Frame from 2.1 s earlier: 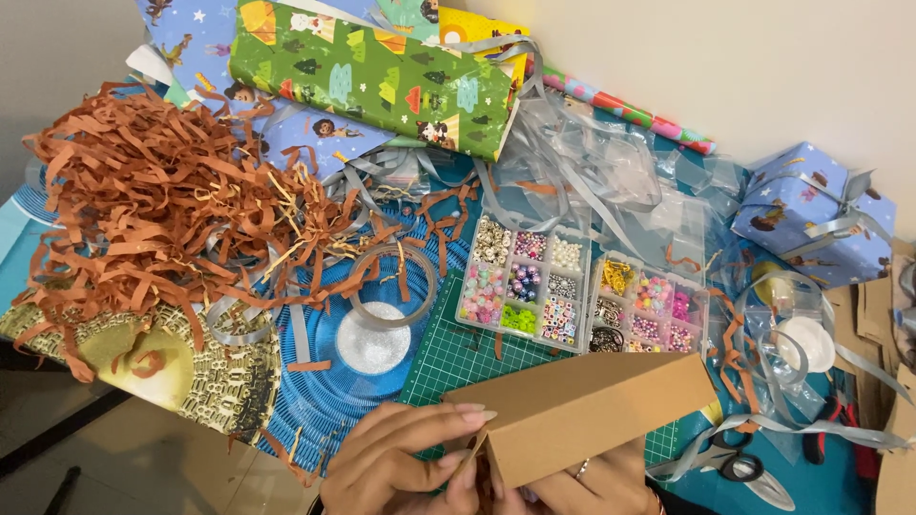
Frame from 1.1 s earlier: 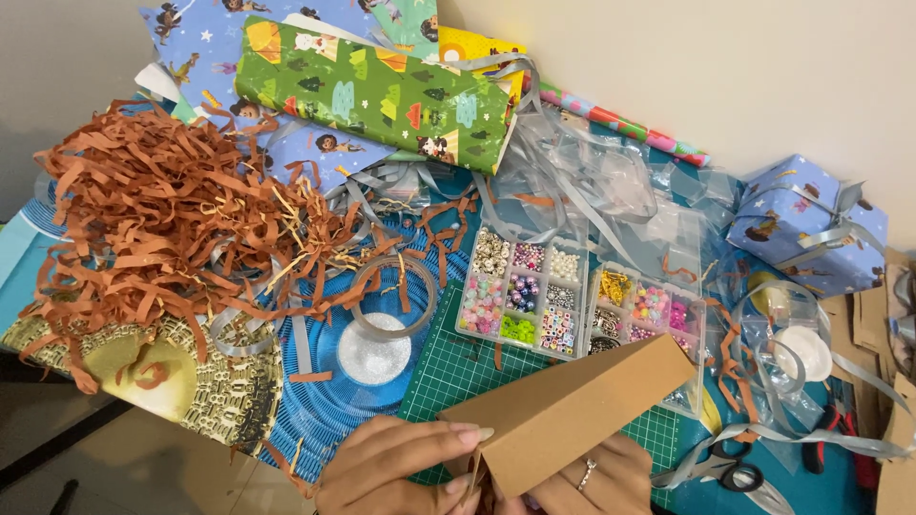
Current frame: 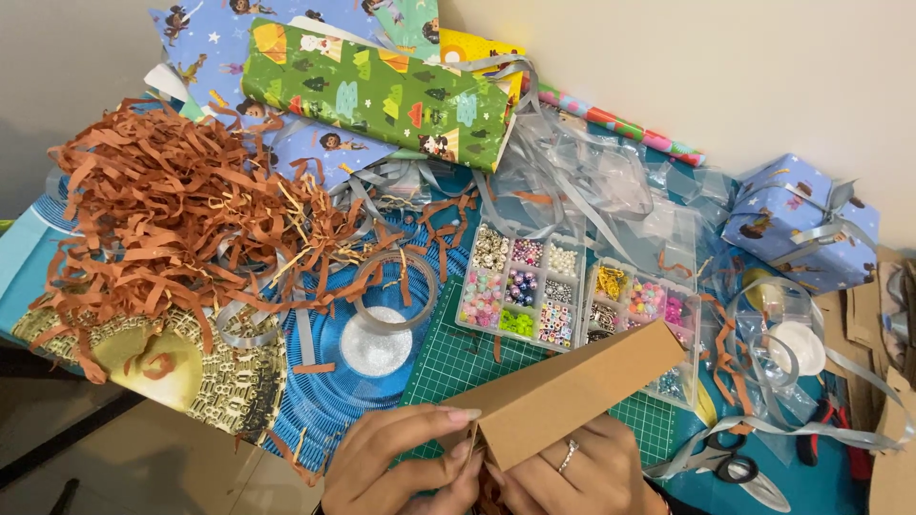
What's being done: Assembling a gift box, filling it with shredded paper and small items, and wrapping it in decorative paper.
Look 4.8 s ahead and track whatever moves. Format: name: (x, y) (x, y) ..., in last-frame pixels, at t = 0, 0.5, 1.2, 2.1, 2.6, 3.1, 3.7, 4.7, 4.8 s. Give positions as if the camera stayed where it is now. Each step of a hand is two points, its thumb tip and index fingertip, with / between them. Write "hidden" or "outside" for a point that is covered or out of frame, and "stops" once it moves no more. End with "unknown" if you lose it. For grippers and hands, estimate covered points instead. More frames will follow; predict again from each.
left hand: (470, 442)/(463, 473) (473, 458)/(469, 447) (479, 456)/(480, 453) (455, 444)/(459, 430) (502, 460)/(485, 382) (499, 457)/(497, 385) (487, 449)/(491, 364) (455, 396)/(433, 336) (458, 392)/(434, 336)
right hand: (503, 457)/(503, 454) (512, 443)/(512, 452) (515, 443)/(519, 438) (506, 437)/(503, 435) (510, 445)/(518, 444) (517, 430)/(526, 440) (502, 430)/(510, 417) (569, 451)/(585, 447) (609, 443)/(650, 469)

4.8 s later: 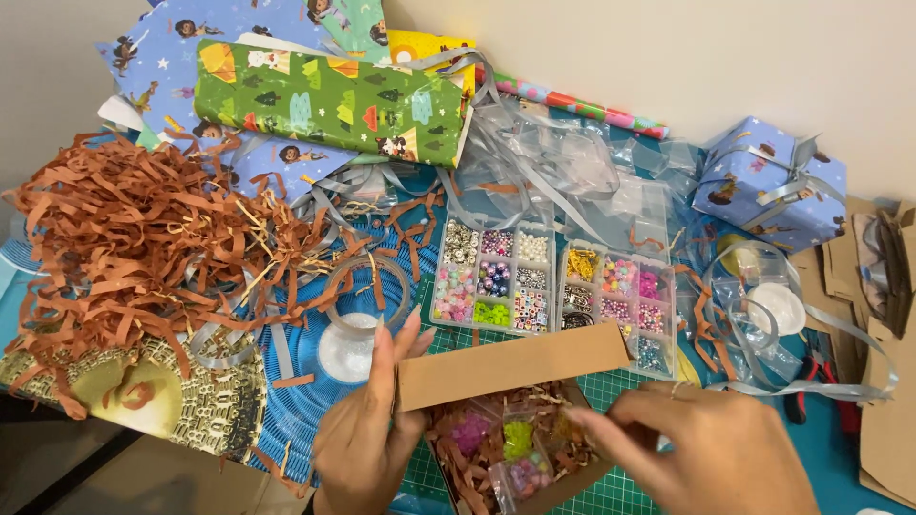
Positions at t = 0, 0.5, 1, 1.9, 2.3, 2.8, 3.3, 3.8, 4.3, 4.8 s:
brown cardboard gift box: (511, 412) (522, 413) (524, 419) (521, 422) (525, 426) (521, 426) (504, 429) (506, 424) (508, 428) (514, 428)
left hand: (415, 387)/(382, 333) (438, 383)/(412, 339) (417, 384)/(432, 345) (414, 366)/(444, 321) (416, 373)/(453, 332) (409, 372)/(452, 333) (430, 498)/(465, 468) (452, 508)/(473, 475) (451, 510)/(473, 484) (456, 507)/(474, 474)
right hand: (576, 421)/(620, 442) (627, 369)/(620, 329) (643, 389)/(628, 340) (587, 371)/(576, 338) (597, 363)/(583, 337) (580, 382)/(574, 341) (589, 398)/(562, 375) (587, 475)/(577, 426) (600, 495)/(579, 439) (605, 497)/(581, 445)

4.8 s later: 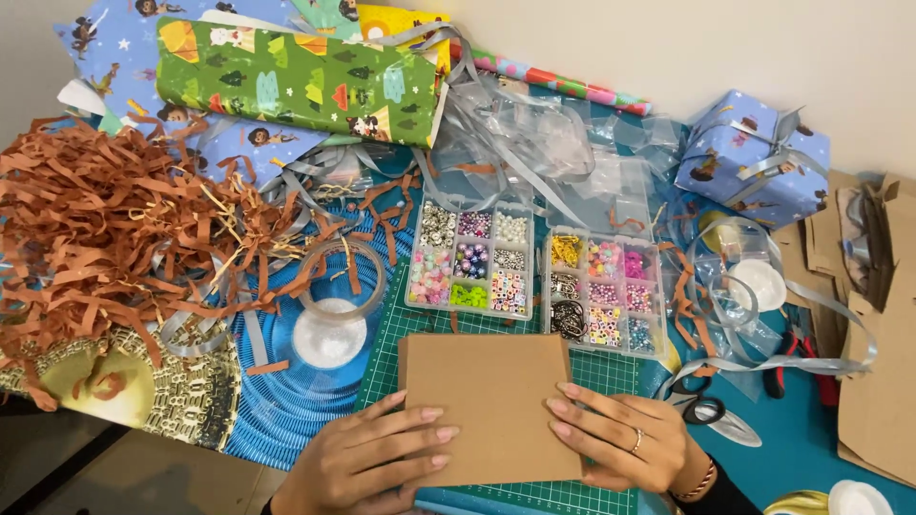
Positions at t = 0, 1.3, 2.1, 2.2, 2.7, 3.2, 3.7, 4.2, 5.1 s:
left hand: (429, 486)/(446, 453) (430, 475)/(447, 445) (433, 478)/(445, 445) (433, 479)/(444, 445) (435, 475)/(446, 445) (435, 477)/(445, 444) (435, 477)/(446, 446) (437, 476)/(445, 446) (433, 473)/(400, 349)
right hand: (579, 473)/(556, 422) (573, 451)/(559, 418) (570, 472)/(554, 423) (570, 472)/(554, 422) (573, 474)/(555, 422) (574, 474)/(555, 422) (574, 474)/(556, 422) (574, 474)/(555, 422) (562, 482)/(541, 395)

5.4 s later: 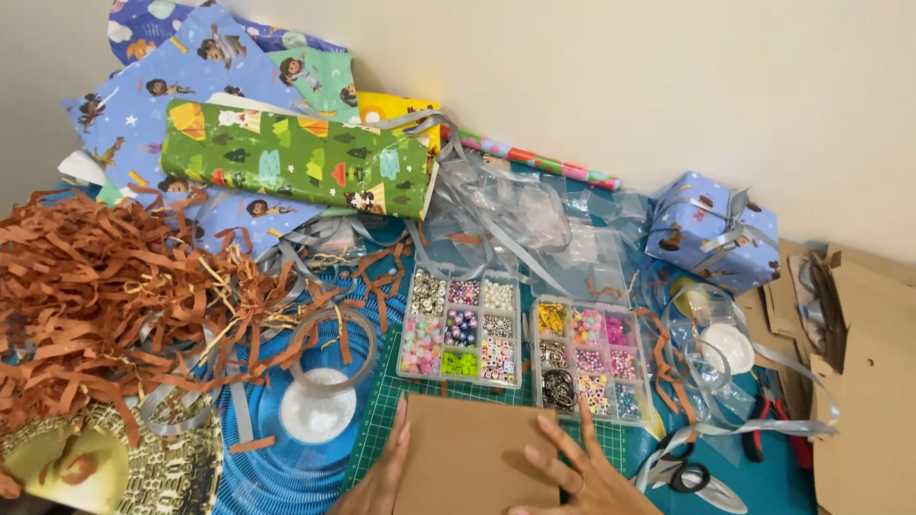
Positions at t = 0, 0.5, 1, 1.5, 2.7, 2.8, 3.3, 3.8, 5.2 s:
brown cardboard gift box: (475, 461) (478, 477) (482, 467) (483, 464) (488, 460) (498, 466) (451, 463) (459, 406) (689, 453)
green cartoon wrapping paper: (298, 157) (298, 157) (298, 157) (298, 157) (328, 162) (326, 159) (337, 154) (328, 134) (554, 316)
left hand: (414, 485)/(411, 421) (412, 499)/(422, 421) (398, 464)/(422, 423) (389, 492)/(404, 428) (357, 211)/(354, 115) (355, 210)/(351, 111) (359, 203)/(349, 105) (338, 182)/(316, 72) (459, 251)/(406, 189)
right hand: outside/(511, 501) outside outside/(491, 514) outside/(527, 485) (547, 467)/(550, 407) (559, 494)/(562, 419) outside/(513, 451) (526, 489)/(513, 405) outside/(748, 447)

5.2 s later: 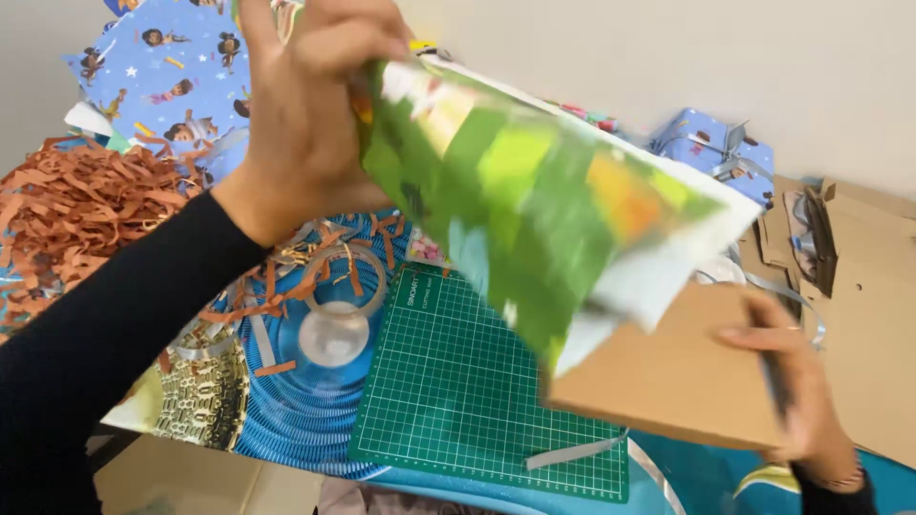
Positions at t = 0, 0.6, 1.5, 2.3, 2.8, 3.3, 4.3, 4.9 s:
brown cardboard gift box: (673, 365) (714, 303) (643, 278) (584, 369) (407, 391) (416, 398) (416, 398) (483, 379)
green cartoon wrapping paper: (537, 200) (504, 384) (380, 348) (332, 346) (359, 339) (329, 342) (422, 366) (400, 371)
left hand: (448, 140)/(396, 70) (434, 458)/(466, 421) (250, 381)/(148, 367) (138, 411)/(162, 359) (148, 404)/(170, 371) (48, 369)/(139, 350) (248, 417)/(249, 453) (242, 395)/(247, 366)
right hand: (742, 435)/(722, 341) (748, 393)/(794, 333) (651, 350)/(683, 296) (557, 485)/(618, 434) (406, 505)/(373, 502) (625, 371)/(627, 386) (628, 363)/(638, 311) (495, 468)/(472, 376)

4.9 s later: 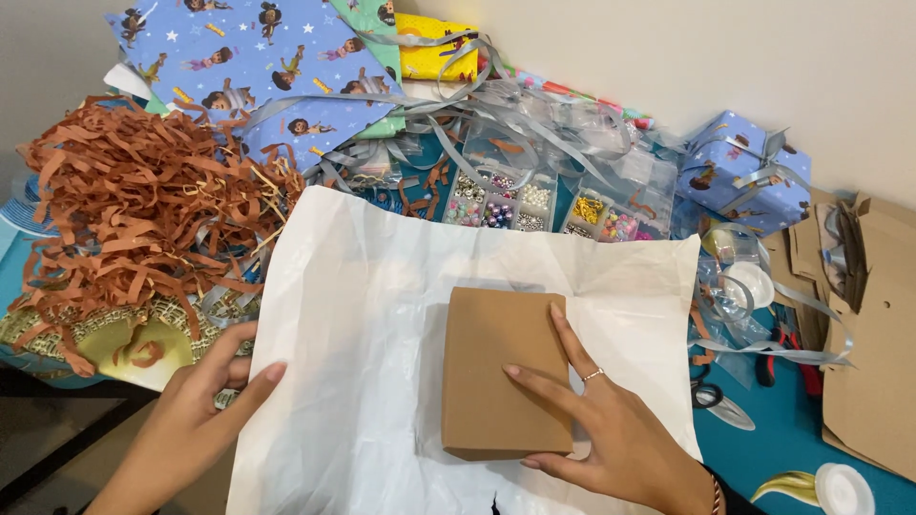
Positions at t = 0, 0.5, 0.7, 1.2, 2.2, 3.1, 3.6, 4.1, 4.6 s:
brown cardboard gift box: (507, 372) (494, 381) (493, 381) (534, 413) (571, 404) (569, 396) (568, 393) (567, 389) hidden
green cartoon wrapping paper: (437, 358) (430, 364) (435, 354) (524, 347) (538, 366) (539, 358) (521, 358) (511, 345) (521, 357)
left hand: (277, 370)/(281, 342) (280, 385)/(285, 351) (302, 399)/(300, 338) (539, 390)/(536, 284) (399, 269)/(432, 229) (387, 258)/(397, 257) (376, 324)/(344, 329) (503, 410)/(532, 367) (515, 445)/(549, 393)
right hand: (525, 461)/(506, 369) (519, 467)/(495, 377) (517, 466)/(493, 378) (515, 461)/(499, 382) (548, 403)/(557, 340) (558, 398)/(562, 347) (553, 400)/(544, 346) (535, 396)/(528, 371) (568, 396)/(534, 373)

